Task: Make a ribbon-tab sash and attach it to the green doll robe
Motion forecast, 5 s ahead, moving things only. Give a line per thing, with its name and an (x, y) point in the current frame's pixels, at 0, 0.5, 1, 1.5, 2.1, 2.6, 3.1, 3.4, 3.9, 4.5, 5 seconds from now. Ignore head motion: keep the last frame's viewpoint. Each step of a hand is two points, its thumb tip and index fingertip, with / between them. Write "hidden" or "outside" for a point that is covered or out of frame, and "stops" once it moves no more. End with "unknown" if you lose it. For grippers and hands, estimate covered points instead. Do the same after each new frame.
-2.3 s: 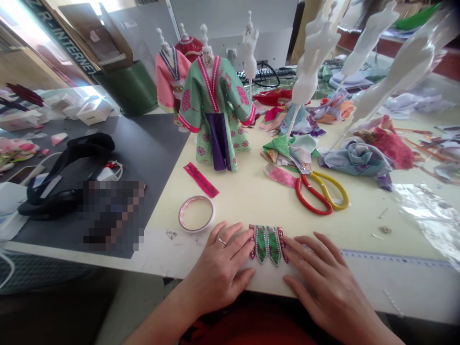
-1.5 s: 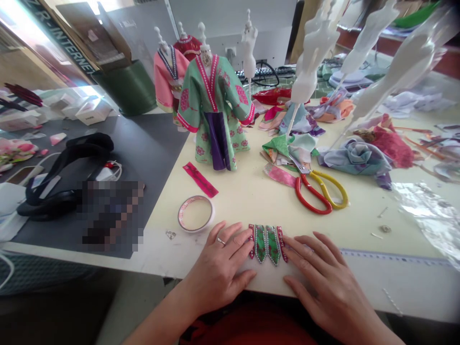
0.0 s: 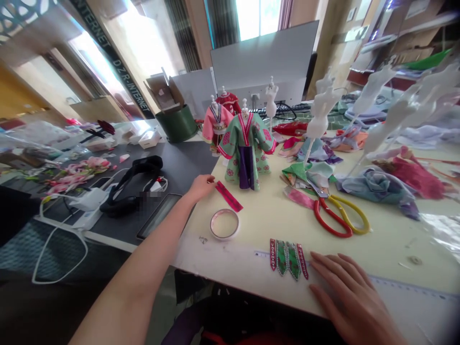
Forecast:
pink ribbon strip: (229, 196) (228, 195) (249, 184) (323, 276) (323, 313) (314, 302) (311, 315) (319, 314) (315, 314) (301, 316) (297, 307)
left hand: (218, 180)/(215, 179) (220, 179)/(219, 178) (251, 179)/(250, 170) (323, 266)/(316, 257) (311, 293)/(309, 294) (309, 306)/(317, 303) (300, 286)/(297, 298) (308, 317)/(316, 323) (302, 311)/(314, 317) (196, 287)/(196, 291) (173, 308)/(174, 300)
right hand: (313, 287)/(310, 259) (312, 288)/(309, 261) (349, 280)/(342, 252) (325, 269)/(323, 278) (316, 303)/(317, 319) (315, 311)/(307, 315) (311, 312)/(310, 330) (316, 310)/(319, 331) (316, 320)/(312, 332) (303, 314)/(298, 328) (295, 302)/(296, 320)

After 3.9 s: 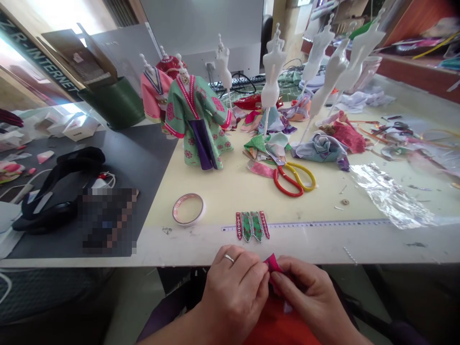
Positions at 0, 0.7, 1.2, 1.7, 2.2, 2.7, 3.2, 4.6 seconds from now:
pink ribbon strip: (273, 266) (263, 273) (260, 266) (272, 231) (278, 224) (267, 229) (253, 226) (249, 210)
left hand: (260, 269)/(269, 271) (158, 280)/(161, 284) (145, 306)/(147, 297) (172, 268)/(165, 289) (212, 232)/(209, 241) (207, 267)/(217, 277) (230, 214)/(229, 199) (222, 209)/(221, 195)
right hand: (271, 272)/(269, 283) (262, 271)/(260, 283) (254, 263)/(257, 277) (267, 229)/(269, 242) (274, 222)/(274, 231) (260, 228)/(263, 238) (260, 236)/(267, 242) (269, 201)/(269, 198)

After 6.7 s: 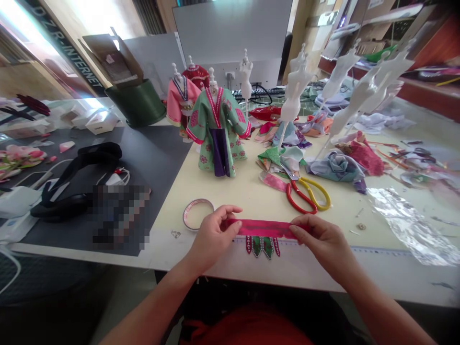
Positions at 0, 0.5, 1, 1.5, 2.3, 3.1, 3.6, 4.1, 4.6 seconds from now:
left hand: (241, 221)/(242, 212) (236, 217)/(240, 204) (235, 218)/(240, 205) (235, 218)/(240, 205) (236, 218)/(240, 205) (236, 219)/(240, 206) (236, 219)/(242, 206) (234, 219)/(239, 199) (242, 228)/(251, 213)
right hand: (291, 226)/(290, 230) (283, 220)/(283, 219) (283, 220)/(283, 217) (283, 221)/(283, 217) (284, 221)/(283, 217) (283, 220)/(282, 216) (283, 219)/(281, 215) (284, 220)/(283, 209) (284, 220)/(283, 210)

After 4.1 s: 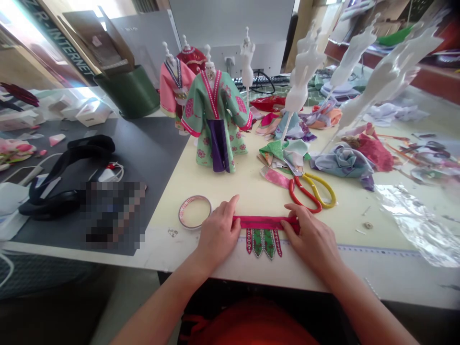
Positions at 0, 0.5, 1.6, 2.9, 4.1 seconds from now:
left hand: (233, 218)/(239, 197) (242, 228)/(252, 212) (263, 252)/(258, 224) (261, 275)/(267, 228) (251, 253)/(255, 228)
right hand: (286, 219)/(286, 207) (286, 219)/(286, 208) (287, 219)/(285, 208) (282, 244)/(267, 221) (276, 249)/(268, 224)

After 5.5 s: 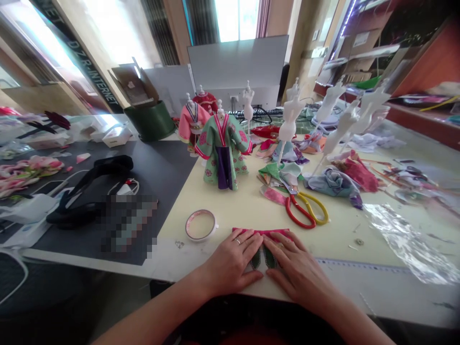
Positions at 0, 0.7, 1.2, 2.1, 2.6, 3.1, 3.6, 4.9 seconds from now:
pink ribbon strip: (262, 234) (257, 241) (261, 239) (258, 232) (258, 244) (232, 189) (221, 156) (220, 142)
green and red beaded tabs: (262, 256) (261, 258) (264, 257) (260, 251) (261, 262) (235, 203) (224, 172) (221, 157)
left hand: (262, 277)/(264, 239) (243, 257)/(248, 235) (242, 234)/(246, 234) (247, 238)/(249, 222) (250, 251)/(245, 247) (218, 186)/(218, 187) (211, 160)/(211, 162) (206, 140)/(207, 142)
right hand: (271, 268)/(262, 240) (276, 257)/(267, 239) (282, 234)/(272, 233) (273, 238)/(269, 229) (271, 247)/(276, 250) (244, 187)/(246, 190) (229, 154)/(233, 157) (232, 138)/(234, 142)

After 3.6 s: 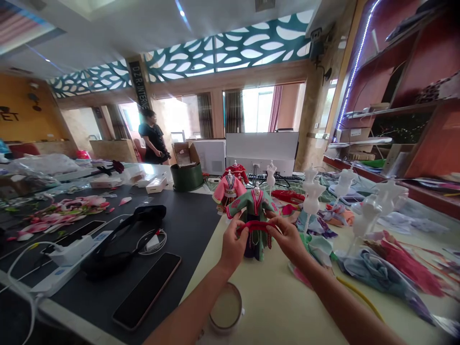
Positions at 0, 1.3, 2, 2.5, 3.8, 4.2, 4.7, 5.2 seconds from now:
pink ribbon strip: (257, 225) (255, 211) (255, 211) (255, 210) (256, 210) (256, 210) (255, 212) (257, 219)
green and red beaded tabs: (259, 241) (255, 225) (255, 225) (255, 224) (255, 224) (255, 223) (254, 225) (255, 235)
green floral robe on mini mannequin: (254, 218) (254, 218) (254, 218) (254, 218) (255, 221) (255, 221) (254, 222) (255, 235)
left hand: (248, 227)/(248, 229) (243, 208)/(243, 208) (242, 208)/(243, 209) (243, 207)/(243, 207) (245, 205)/(245, 206) (249, 204)/(249, 204) (253, 204)/(252, 201) (258, 213)/(256, 208)
right hand: (265, 225)/(268, 228) (266, 209)/(267, 212) (266, 209)/(266, 212) (265, 207)/(266, 210) (265, 206)/(265, 208) (263, 205)/(262, 208) (262, 207)/(262, 209) (264, 216)/(264, 219)

